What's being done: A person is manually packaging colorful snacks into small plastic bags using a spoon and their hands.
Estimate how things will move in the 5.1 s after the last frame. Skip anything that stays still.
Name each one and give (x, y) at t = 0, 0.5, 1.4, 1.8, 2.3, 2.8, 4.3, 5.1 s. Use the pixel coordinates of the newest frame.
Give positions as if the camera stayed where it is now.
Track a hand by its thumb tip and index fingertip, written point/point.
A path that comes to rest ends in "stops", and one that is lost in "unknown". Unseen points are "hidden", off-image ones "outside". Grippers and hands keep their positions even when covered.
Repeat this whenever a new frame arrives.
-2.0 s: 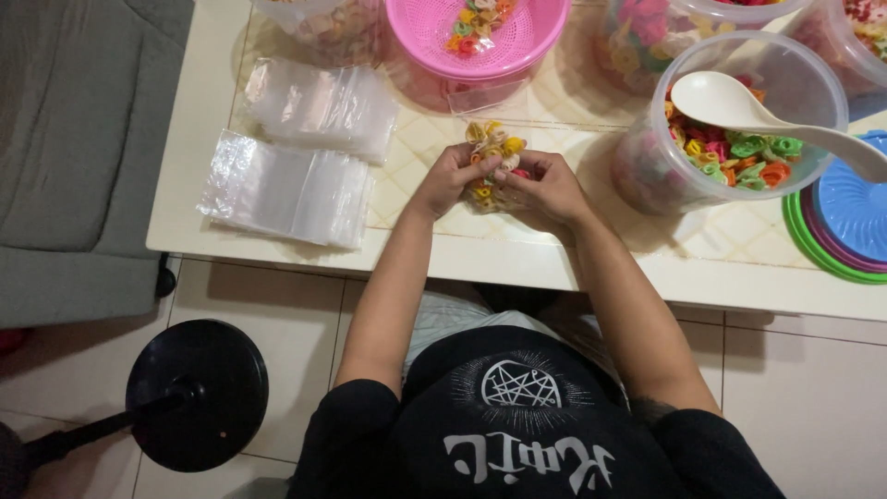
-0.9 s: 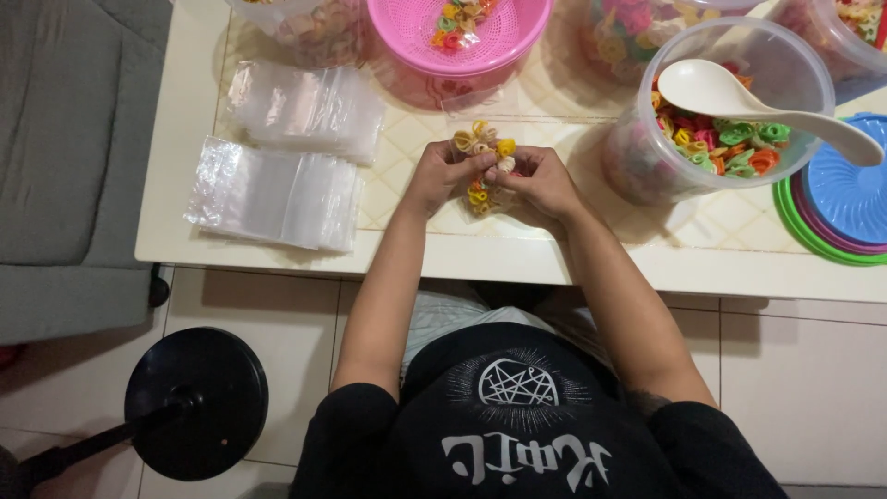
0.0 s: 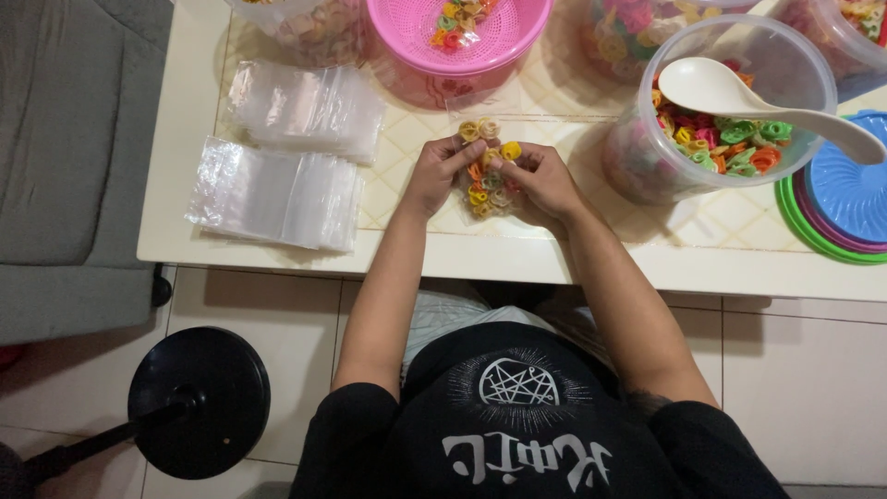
left hand: (502, 135)/(481, 164) (490, 140)/(493, 137) (488, 141)/(492, 132) (494, 148)/(494, 140) (495, 162)/(490, 132) (501, 153)/(494, 147) (493, 154)/(483, 137) (489, 147)/(484, 139)
right hand: (484, 161)/(494, 166) (484, 170)/(488, 169) (480, 178)/(490, 180) (488, 153)/(497, 156) (481, 176)/(492, 156) stops

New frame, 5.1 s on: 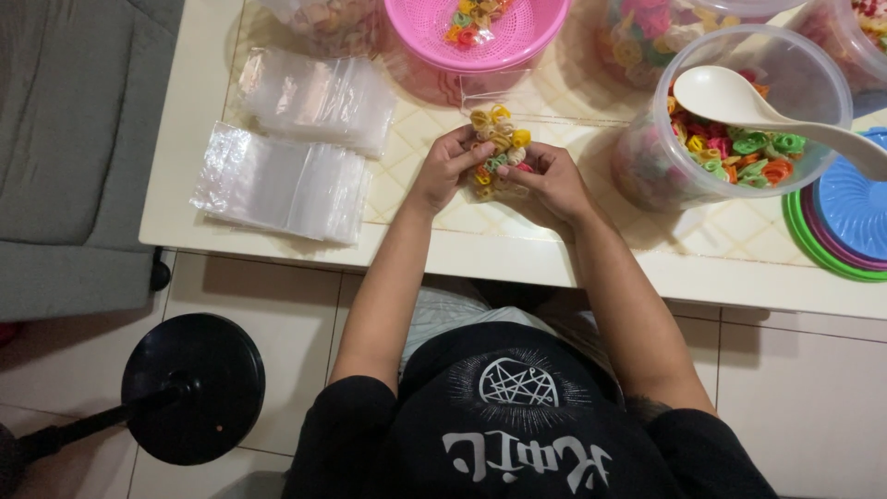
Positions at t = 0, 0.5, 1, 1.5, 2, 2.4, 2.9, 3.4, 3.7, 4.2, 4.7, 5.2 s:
small clear bag filled with colorful snacks: (498, 146) (499, 146) (499, 130) stops
left hand: (503, 145)/(497, 137) (500, 139)/(501, 128) (502, 155)/(498, 110) (499, 178)/(497, 109) (498, 179)/(494, 108) (497, 182)/(496, 109) (492, 181)/(496, 109) (491, 183)/(498, 112) stops
right hand: (491, 172)/(498, 160) (498, 166)/(503, 161) (518, 172)/(510, 134) (517, 169)/(512, 134) stops

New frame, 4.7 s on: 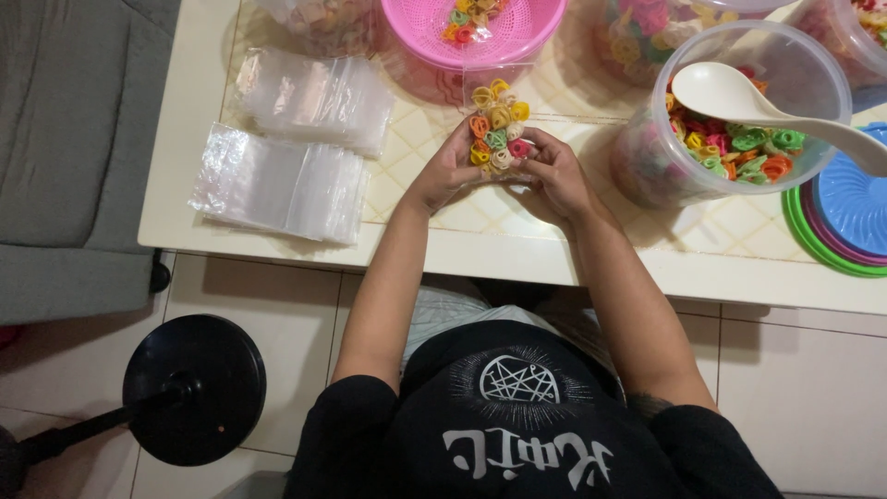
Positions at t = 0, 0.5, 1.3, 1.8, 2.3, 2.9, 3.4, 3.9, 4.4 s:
left hand: (490, 181)/(497, 113) (494, 182)/(497, 114) (490, 182)/(497, 112) (489, 177)/(497, 115) (482, 166)/(497, 121) (485, 143)/(501, 118) stops
right hand: (509, 165)/(505, 131) (510, 164)/(507, 132) (514, 168)/(508, 131) (512, 161)/(508, 132) (506, 153)/(508, 135) (506, 151)/(509, 137) (512, 145)/(513, 138) (511, 146)/(513, 141) (518, 141)/(515, 139)

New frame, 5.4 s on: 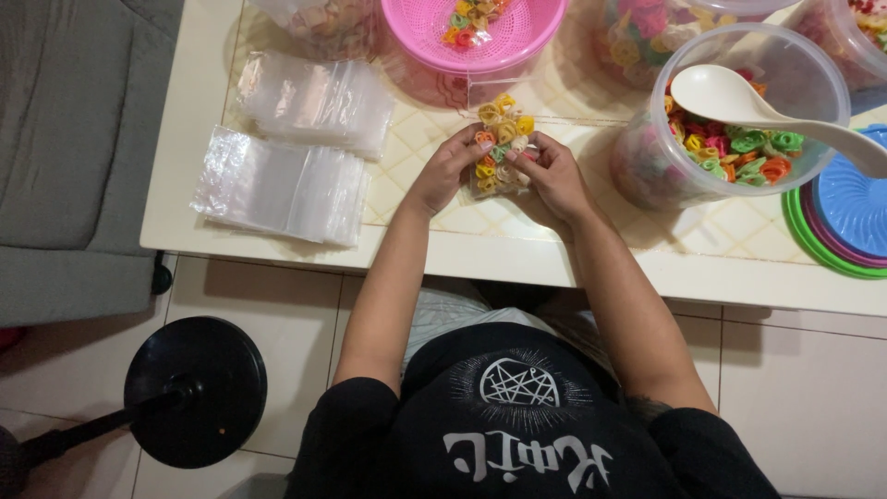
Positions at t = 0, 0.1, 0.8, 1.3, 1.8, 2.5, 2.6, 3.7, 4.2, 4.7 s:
small clear bag filled with colorful snacks: (502, 141) (502, 141) (502, 142) (492, 165) (487, 193) (471, 178) (462, 176) (454, 171) (460, 152) (449, 11)
left hand: (491, 143)/(502, 125) (491, 143)/(502, 126) (495, 144)/(502, 131) (497, 153)/(497, 143) (495, 141)/(492, 157) (473, 122)/(473, 129) (463, 121)/(460, 127) (430, 114)/(446, 122) (393, 97)/(420, 102) (397, 101)/(432, 107)
right hand: (506, 152)/(511, 144) (505, 154)/(510, 146) (503, 151)/(508, 143) (505, 158)/(509, 167) (513, 145)/(517, 149) (466, 126)/(474, 124) (455, 125)/(462, 122) (463, 110)/(455, 132) (446, 161)/(453, 136) (467, 15)/outside

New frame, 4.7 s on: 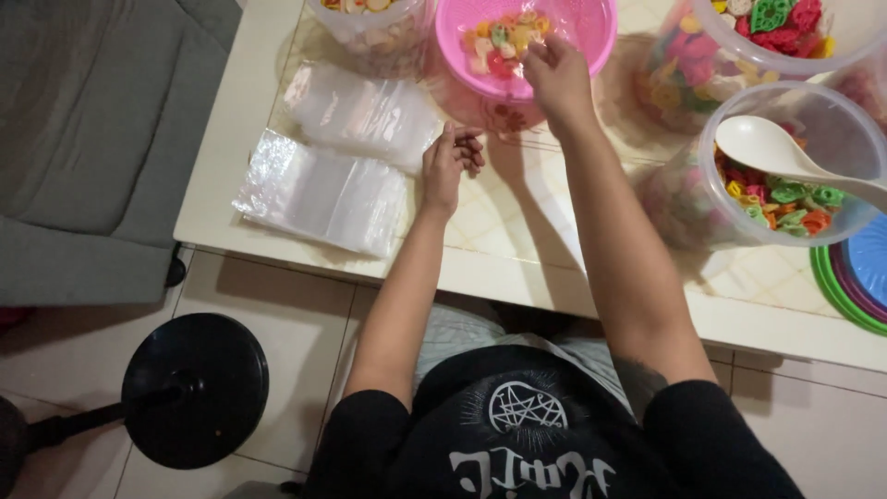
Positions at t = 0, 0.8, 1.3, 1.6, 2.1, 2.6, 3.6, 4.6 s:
empty clear plastic bag: hidden hidden hidden (338, 113) (348, 123) (467, 121) (518, 198) (509, 196)
left hand: (448, 124)/(479, 133) (396, 180)/(394, 159) (373, 213)/(347, 191) (371, 213)/(344, 191) (372, 213)/(344, 192) (435, 210)/(375, 169) (560, 243)/(553, 162) (544, 228)/(541, 157)
right hand: (524, 52)/(536, 37) (474, 184)/(475, 188) (380, 140)/(352, 112) (372, 147)/(363, 125) (395, 147)/(383, 143) (508, 142)/(512, 128) (542, 190)/(563, 183) (539, 194)/(548, 195)

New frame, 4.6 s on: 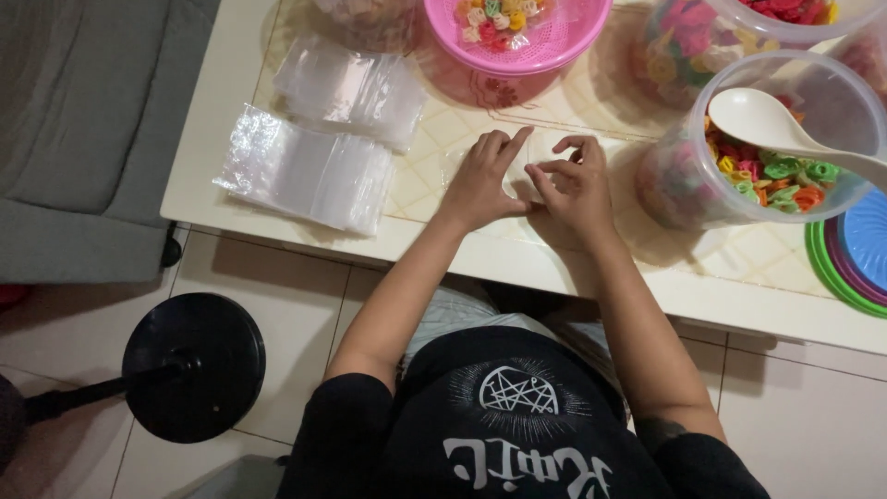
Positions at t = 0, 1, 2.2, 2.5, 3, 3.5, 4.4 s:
empty clear plastic bag: (496, 172) (512, 179) (511, 227) (499, 181) (502, 138) (494, 132) (497, 132)
white plastic spoon: (804, 144) (804, 144) (804, 144) (804, 144) (793, 152) (712, 150) (781, 143)
clear plastic tub of colorful snacks: (764, 146) (764, 146) (764, 146) (764, 146) (747, 154) (677, 153) (686, 151)
left hand: (533, 206)/(530, 131) (544, 207)/(536, 135) (519, 255)/(540, 233) (530, 195)/(537, 154) (531, 159)/(518, 121) (515, 159)/(499, 131) (511, 155)/(497, 138)
right hand: (526, 170)/(536, 171) (533, 183)/(518, 161) (519, 265)/(502, 244) (661, 184)/(668, 150) (878, 143)/(869, 158) (774, 112)/(778, 154) (791, 159)/(827, 153)

